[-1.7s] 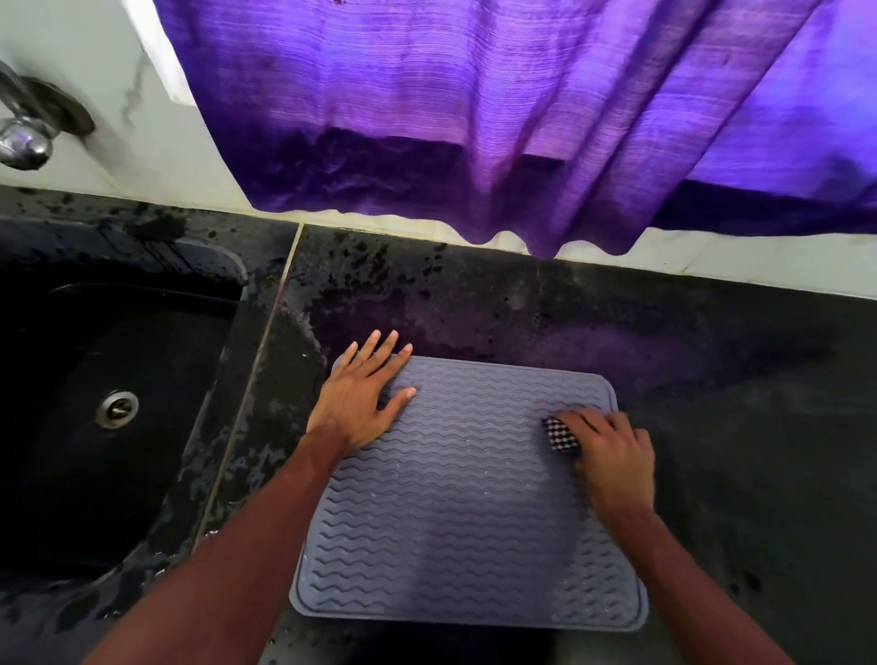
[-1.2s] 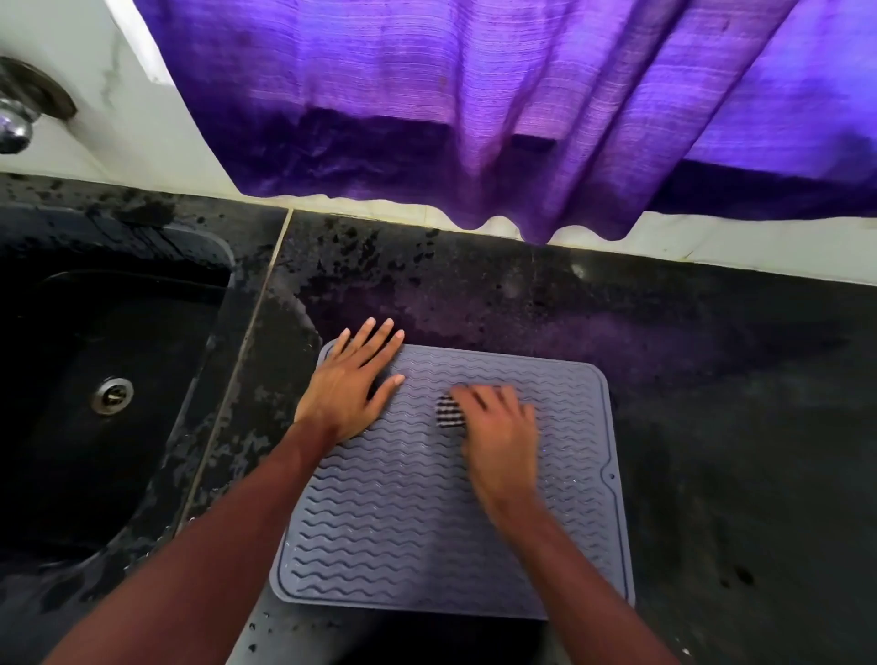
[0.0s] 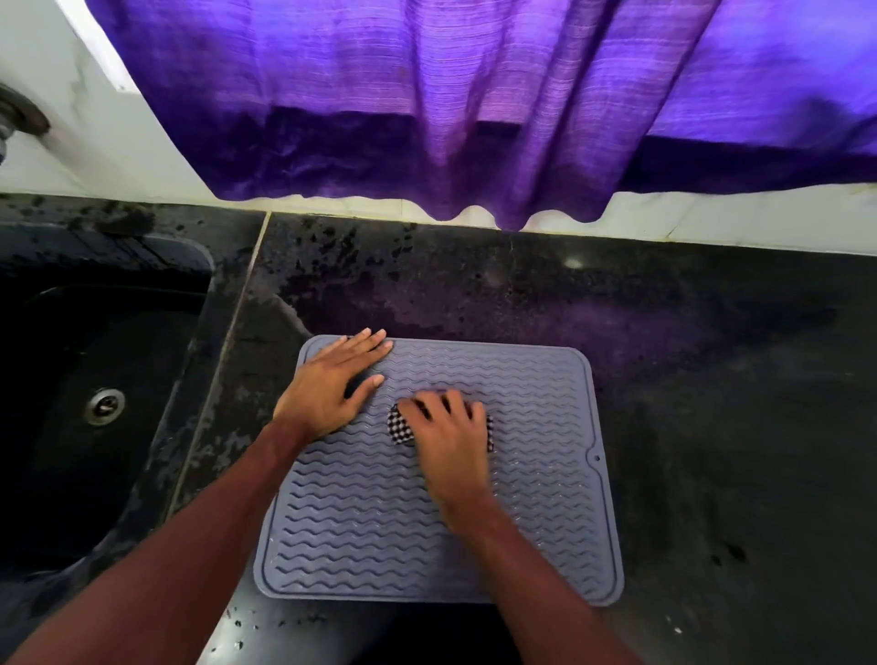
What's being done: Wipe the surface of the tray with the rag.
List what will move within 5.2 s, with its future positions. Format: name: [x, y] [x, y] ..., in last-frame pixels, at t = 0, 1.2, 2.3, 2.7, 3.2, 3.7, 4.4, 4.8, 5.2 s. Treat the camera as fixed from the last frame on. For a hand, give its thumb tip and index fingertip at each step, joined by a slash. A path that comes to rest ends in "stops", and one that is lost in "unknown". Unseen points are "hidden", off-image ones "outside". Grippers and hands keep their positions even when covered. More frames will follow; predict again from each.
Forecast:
black-and-white checkered rag: [436, 425] [473, 419] [320, 437] [484, 439] [349, 441] [463, 476] [328, 472] [420, 496] [394, 497]
left hand: [379, 374]/[387, 338] [407, 382]/[439, 362] [406, 381]/[437, 363] [407, 377]/[439, 364] stops
right hand: [422, 419]/[408, 404] [476, 452]/[457, 405] [313, 431]/[295, 412] [477, 464]/[459, 424] [329, 453]/[310, 427] [454, 504]/[433, 458] [313, 494]/[288, 456] [416, 506]/[401, 465] [378, 519]/[361, 473]

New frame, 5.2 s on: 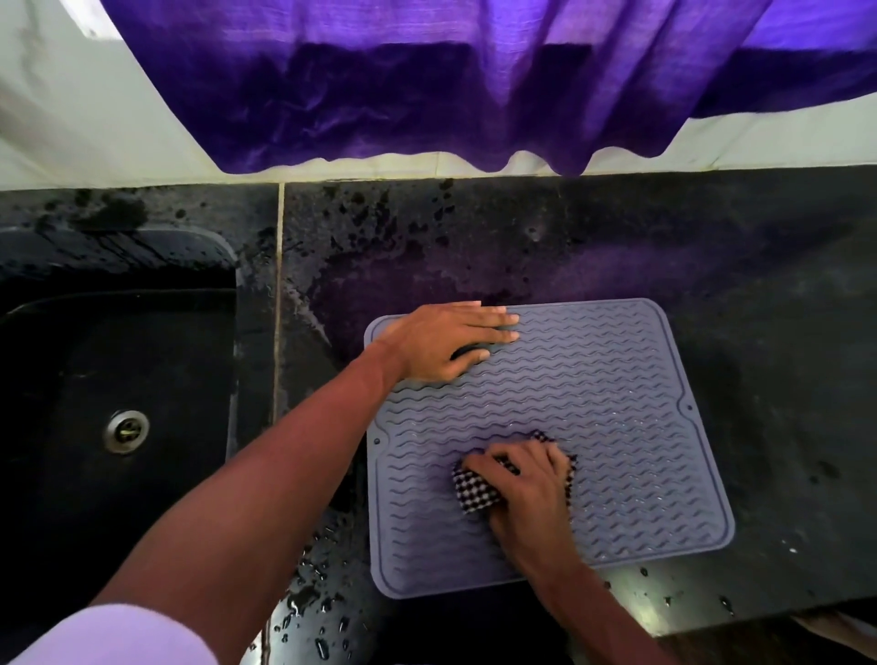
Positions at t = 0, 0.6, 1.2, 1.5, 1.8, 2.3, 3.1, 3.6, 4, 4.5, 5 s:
black-and-white checkered rag: [504, 477] [516, 472] [574, 409] [677, 396] [684, 372] [596, 389] [591, 386] [645, 378] [710, 369] [598, 383] [711, 360]
left hand: [486, 347]/[513, 329] [477, 347]/[490, 319] [471, 395]/[464, 341] [471, 393]/[463, 342] [474, 388]/[463, 335] stops
right hand: [491, 501]/[466, 459] [503, 468]/[482, 442] [562, 410]/[541, 396] [685, 409]/[659, 377] [692, 397]/[662, 351] [596, 408]/[578, 372] [583, 396]/[562, 361] [653, 393]/[630, 359] [705, 388]/[684, 348] [602, 394]/[582, 362] [730, 390]/[695, 351]

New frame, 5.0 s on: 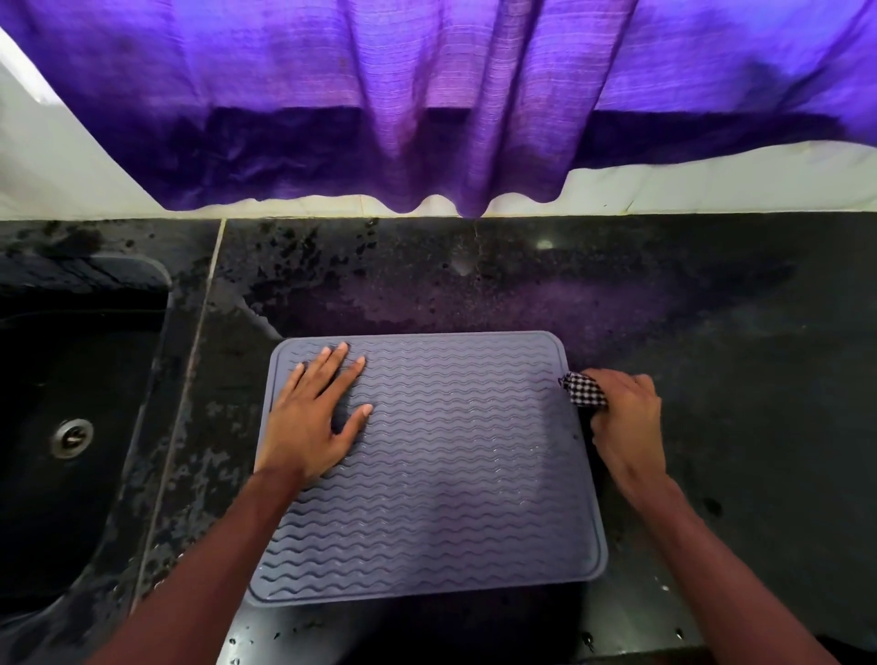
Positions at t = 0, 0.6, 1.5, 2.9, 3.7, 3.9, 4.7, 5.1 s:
black-and-white checkered rag: [595, 392] [580, 389] [614, 507] [592, 532] [368, 597] [338, 592] [474, 577] [368, 598]
left hand: [365, 406]/[356, 358] [534, 364]/[543, 338] [545, 371]/[545, 333] [543, 371]/[544, 335] [325, 466]/[325, 424] [321, 467]/[326, 423] [328, 472]/[326, 424] [332, 474]/[326, 423]
right hand: [612, 422]/[581, 382] [578, 400]/[558, 364] [627, 524]/[582, 492] [612, 582]/[582, 510] [374, 615]/[341, 575] [326, 609]/[304, 590] [483, 604]/[449, 553] [362, 623]/[341, 591]

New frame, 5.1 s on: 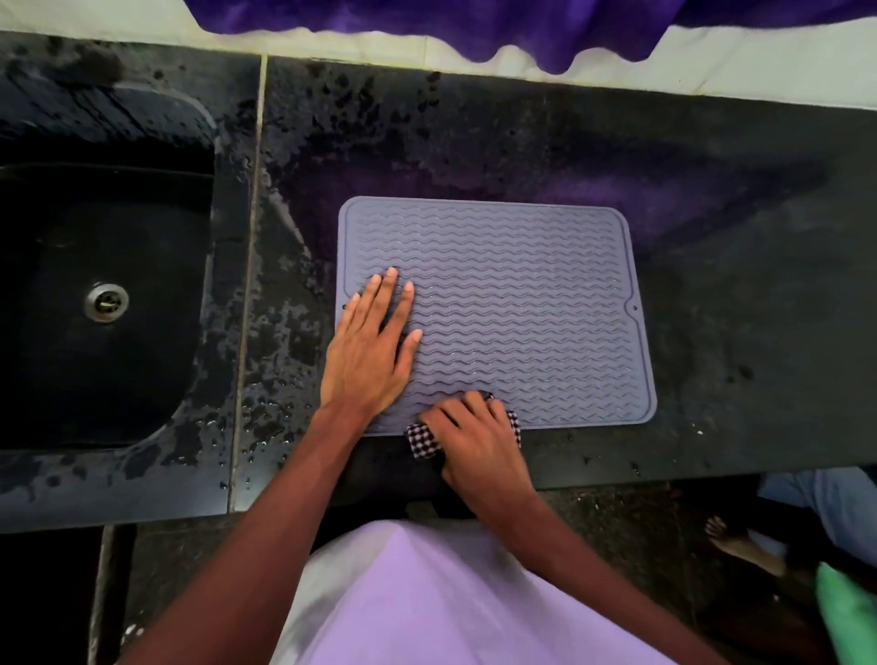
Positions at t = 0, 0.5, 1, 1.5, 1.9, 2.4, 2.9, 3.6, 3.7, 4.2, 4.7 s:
black-and-white checkered rag: [455, 432] [629, 420] [466, 419] [595, 423] [663, 396] [521, 417] [660, 401] [420, 393] [428, 393] [594, 391] [472, 372]
left hand: [414, 329]/[403, 282] [414, 329]/[402, 282] [399, 333]/[396, 296] [398, 332]/[395, 295] [400, 332]/[394, 295] [398, 332]/[398, 295] [400, 330]/[399, 295] [427, 283]/[433, 244] [426, 283]/[433, 245] [425, 284]/[432, 247] [424, 276]/[433, 244]
right hand: [450, 451]/[429, 426] [648, 447]/[616, 410] [463, 437]/[438, 408] [613, 433]/[581, 402] [673, 428]/[655, 382] [526, 412]/[505, 400] [680, 432]/[656, 390] [410, 408]/[392, 389] [422, 403]/[403, 386] [605, 403]/[586, 373] [488, 393]/[457, 351]

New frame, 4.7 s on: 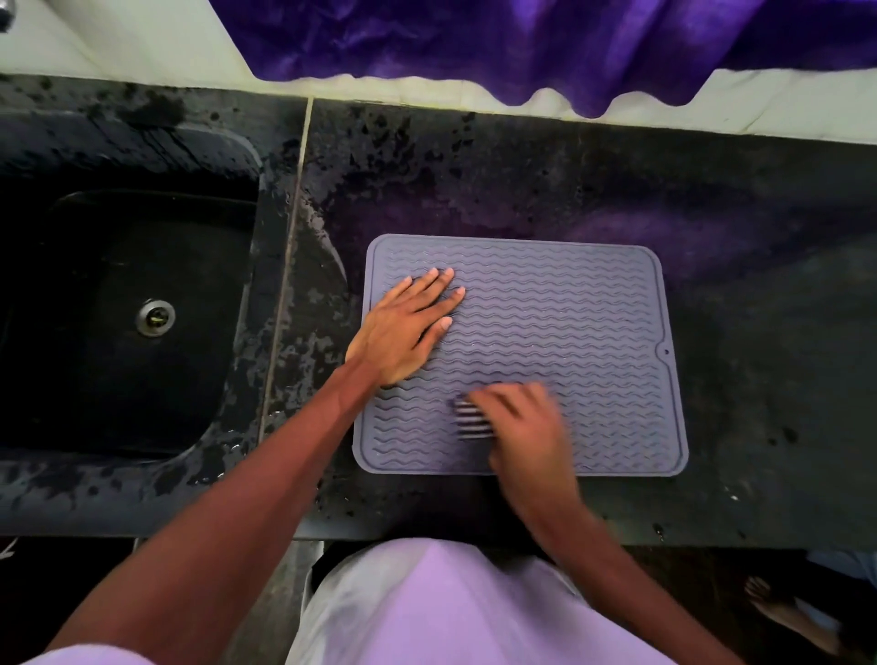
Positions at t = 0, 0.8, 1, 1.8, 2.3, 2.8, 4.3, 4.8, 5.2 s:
black-and-white checkered rag: [488, 418] [592, 431] [657, 430] [444, 349] [507, 357] [622, 361] [691, 290] [700, 340] [716, 407]
left hand: [447, 316]/[458, 283] [445, 314]/[456, 283] [445, 313]/[456, 282] [383, 349]/[379, 313] [401, 348]/[398, 316] [410, 351]/[402, 322] [609, 290]/[617, 272] [620, 290]/[628, 266] [618, 289]/[627, 263]
right hand: [503, 441]/[474, 395] [608, 455]/[582, 409] [672, 468]/[648, 415] [438, 368]/[411, 373] [521, 376]/[489, 387] [625, 371]/[601, 379] [693, 289]/[679, 280] [685, 350]/[665, 327] [714, 431]/[683, 395]

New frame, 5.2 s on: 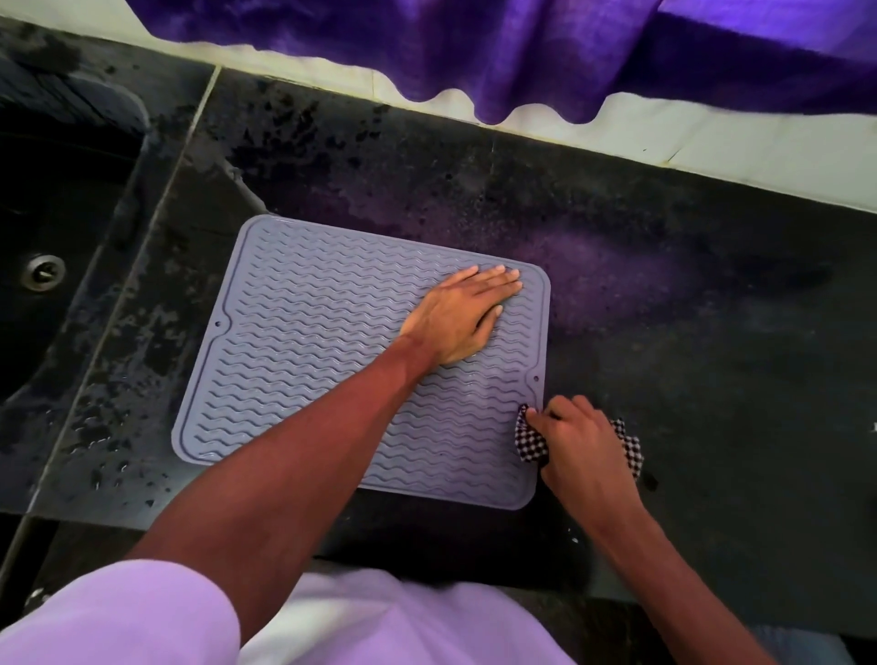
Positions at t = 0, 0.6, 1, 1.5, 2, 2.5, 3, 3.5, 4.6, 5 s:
black-and-white checkered rag: [570, 441] [575, 435] [564, 492] [568, 496] [495, 566] [405, 455] [245, 327] [227, 444] [228, 435] [264, 404]
left hand: [495, 305]/[514, 280] [496, 304]/[514, 280] [495, 305]/[515, 278] [494, 305]/[515, 277] [496, 306]/[517, 278] [309, 254]/[333, 242] [296, 258]/[324, 216] [295, 253]/[326, 214] [275, 272]/[286, 234] [264, 302]/[290, 272]
right hand: [564, 467]/[541, 424] [586, 441]/[547, 426] [559, 522]/[532, 472] [571, 506]/[537, 467] [494, 558]/[473, 539] [397, 428]/[386, 417] [233, 352]/[215, 317] [208, 499]/[180, 449] [237, 469]/[211, 417] [233, 405]/[230, 391]

